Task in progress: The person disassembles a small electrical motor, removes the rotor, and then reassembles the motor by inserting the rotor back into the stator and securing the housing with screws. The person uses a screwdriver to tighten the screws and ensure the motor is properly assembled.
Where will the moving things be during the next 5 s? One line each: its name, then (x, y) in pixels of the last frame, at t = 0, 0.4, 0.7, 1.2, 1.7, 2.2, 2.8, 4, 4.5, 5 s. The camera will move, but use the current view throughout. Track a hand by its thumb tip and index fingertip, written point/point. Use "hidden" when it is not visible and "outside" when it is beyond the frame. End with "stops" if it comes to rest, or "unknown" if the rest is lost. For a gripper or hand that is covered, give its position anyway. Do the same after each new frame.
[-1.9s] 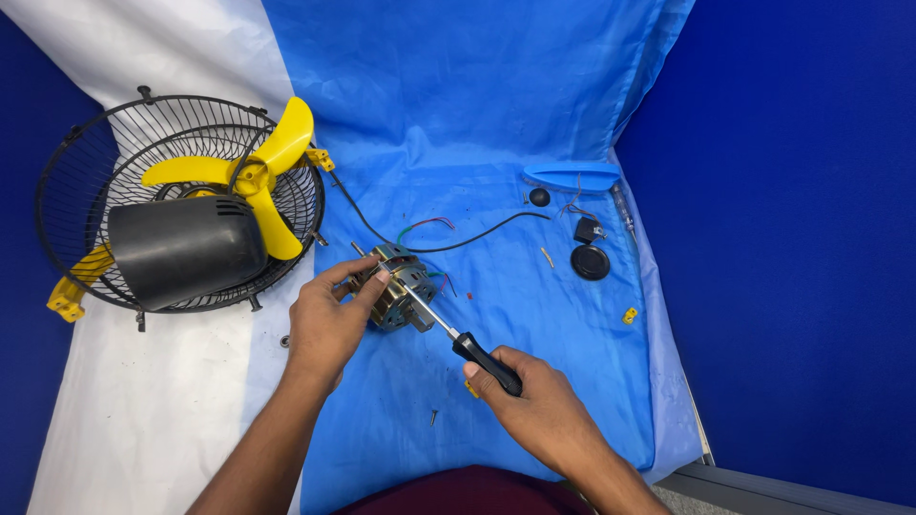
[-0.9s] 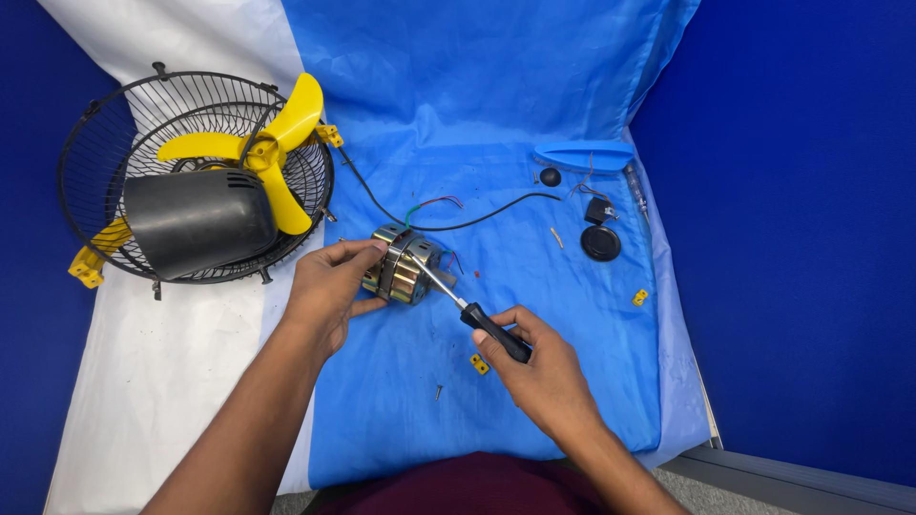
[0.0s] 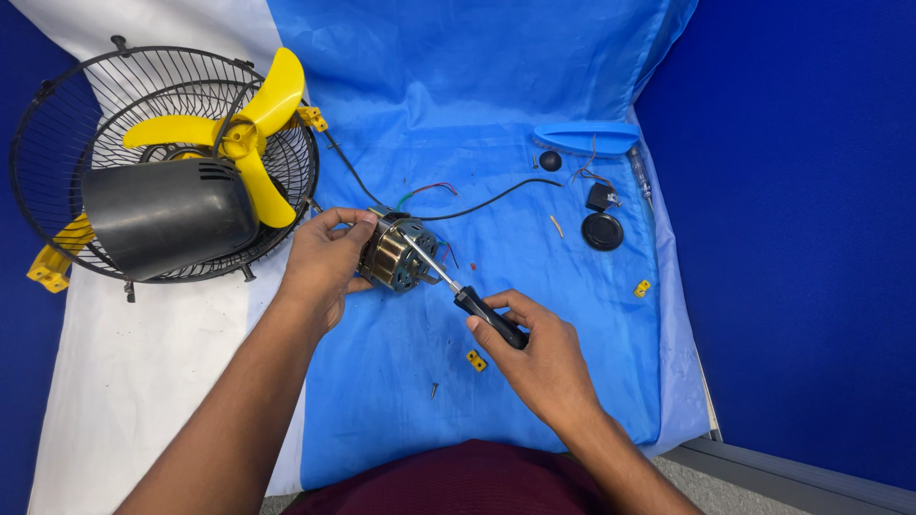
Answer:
black-handled screwdriver: (465, 296) (472, 286) (473, 278) (472, 278) (474, 284) (477, 281) (477, 285) (467, 287) (470, 273) (469, 278)
left hand: (372, 219)/(375, 221) (373, 222)/(378, 221) (375, 218)/(380, 221) (376, 221)/(375, 221) (380, 220)/(380, 220) (381, 220)/(382, 219) (381, 222)/(382, 222) (373, 222)/(380, 223) (429, 272)/(400, 208) (430, 279)/(376, 208)
right hand: (473, 325)/(481, 313) (484, 316)/(493, 297) (487, 304)/(495, 296) (480, 295)/(491, 283) (493, 288)/(486, 314) (496, 293)/(495, 291) (499, 298)/(505, 316) (489, 298)/(482, 293) (482, 300)/(474, 262) (481, 304)/(472, 264)

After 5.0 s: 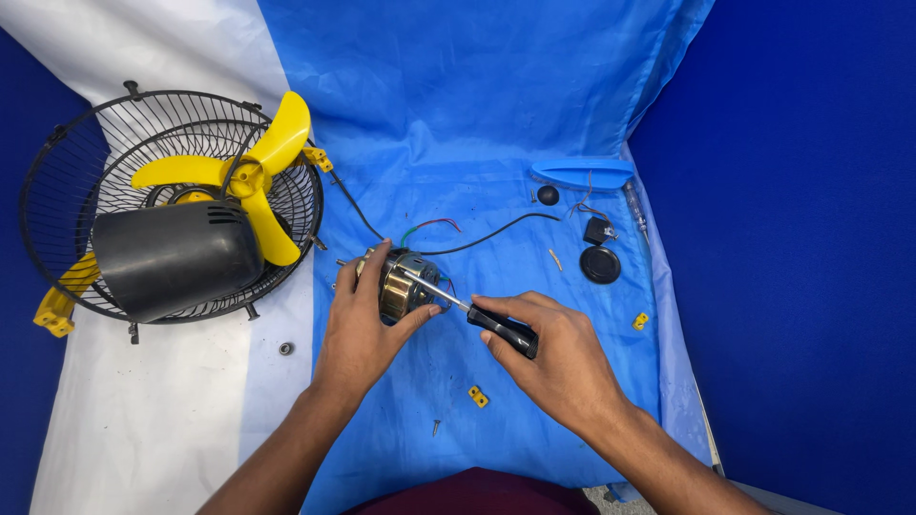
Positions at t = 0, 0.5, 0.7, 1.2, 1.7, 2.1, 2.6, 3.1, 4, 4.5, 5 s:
metal electric motor: (405, 288) (403, 287) (403, 286) (401, 283) (400, 288) (401, 288) (396, 291) (400, 289) (398, 282) (412, 222) (396, 238)
black-handled screwdriver: (474, 313) (474, 314) (475, 313) (470, 313) (474, 315) (470, 325) (469, 325) (467, 328) (545, 253) (552, 260) (550, 261)
left hand: (434, 312)/(382, 243) (426, 302)/(373, 239) (423, 302)/(372, 241) (418, 300)/(375, 254) (420, 303)/(384, 256) (421, 305)/(385, 258) (417, 309)/(386, 256) (414, 309)/(384, 256) (418, 304)/(372, 242) (400, 210)/(391, 206) (367, 219)/(385, 235)
right hand: (486, 339)/(477, 299) (487, 339)/(478, 300) (487, 339)/(478, 300) (481, 341)/(474, 298) (483, 338)/(476, 301) (480, 342)/(469, 322) (464, 340)/(466, 308) (476, 325)/(461, 321) (543, 322)/(540, 277) (549, 318)/(548, 287) (548, 320)/(547, 290)

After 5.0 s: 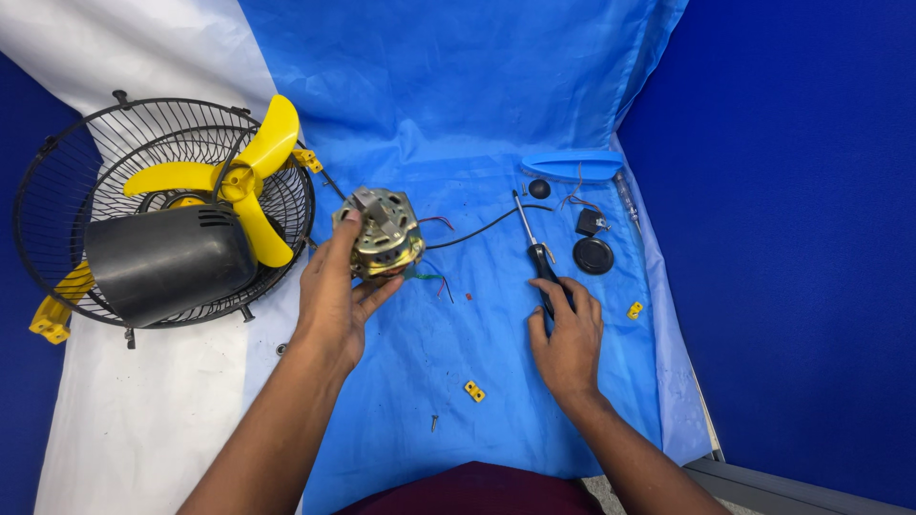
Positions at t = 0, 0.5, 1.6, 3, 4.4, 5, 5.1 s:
metal electric motor: (381, 233) (400, 274) (394, 295) stops
black capacitor with wires: (590, 222) (590, 222) (453, 275) (345, 307) hidden hidden hidden
long silver screw: hidden hidden (327, 289) (327, 289) (327, 289) (377, 261) (388, 255)
left hand: (351, 215)/(371, 231) (429, 293)/(389, 235) (467, 302)/(466, 251) (369, 312)/(351, 300) (324, 295)/(307, 285) (329, 288)/(327, 286) (347, 265)/(343, 264)
right hand: (537, 312)/(535, 282) (566, 269)/(580, 234) (462, 270)/(454, 271) (487, 330)/(488, 320) (487, 324)/(491, 315) (490, 321)/(493, 310) (494, 309)/(493, 301)

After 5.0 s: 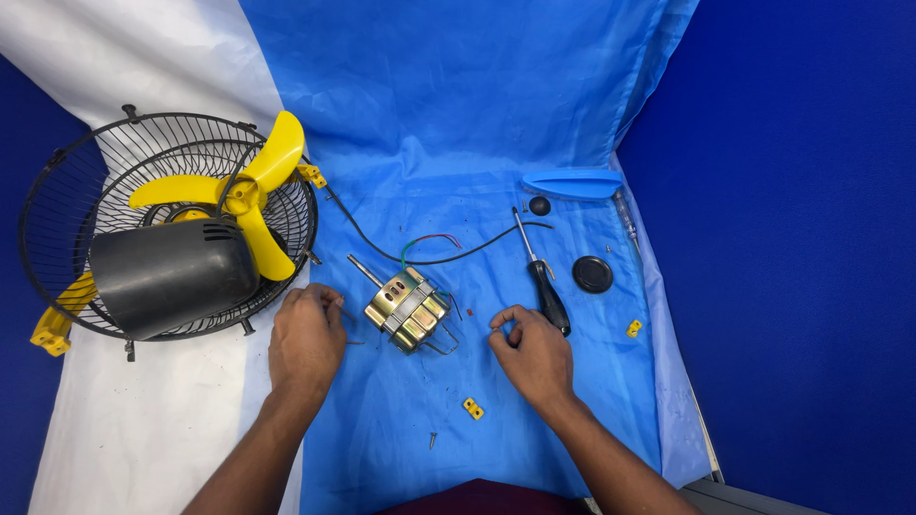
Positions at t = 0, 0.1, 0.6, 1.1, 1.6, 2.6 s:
black capacitor with wires: hidden hidden (409, 261) (404, 258) (382, 298) (351, 354)
long silver screw: (388, 278) (399, 273) (470, 237) (466, 256) (368, 318) hidden
left hand: (337, 303)/(335, 301) (356, 281)/(352, 280) (464, 243)/(469, 234) (457, 247)/(455, 228) (364, 325)/(369, 314) (377, 356)/(358, 337)
right hand: (495, 338)/(497, 328) (498, 326)/(497, 318) (476, 255)/(465, 235) (505, 245)/(490, 241) (492, 290)/(488, 282) (480, 312)/(476, 303)

